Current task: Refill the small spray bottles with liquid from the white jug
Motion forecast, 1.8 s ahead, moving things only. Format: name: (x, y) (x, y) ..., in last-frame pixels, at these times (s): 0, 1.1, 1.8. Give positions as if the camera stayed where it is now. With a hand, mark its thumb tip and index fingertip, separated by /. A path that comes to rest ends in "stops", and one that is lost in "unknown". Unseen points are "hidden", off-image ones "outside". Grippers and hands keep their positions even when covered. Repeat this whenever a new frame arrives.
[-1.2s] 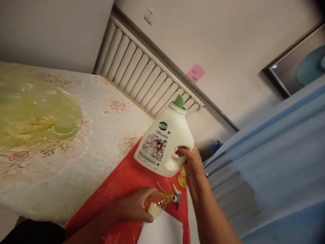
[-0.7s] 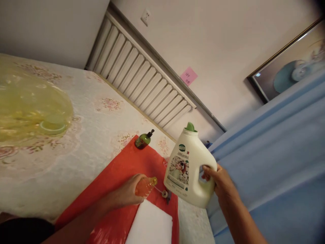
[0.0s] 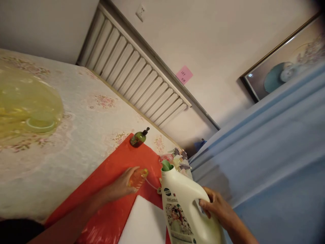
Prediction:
right hand: (198, 200)/(197, 202) (197, 195)/(186, 187) (194, 191)/(183, 186)

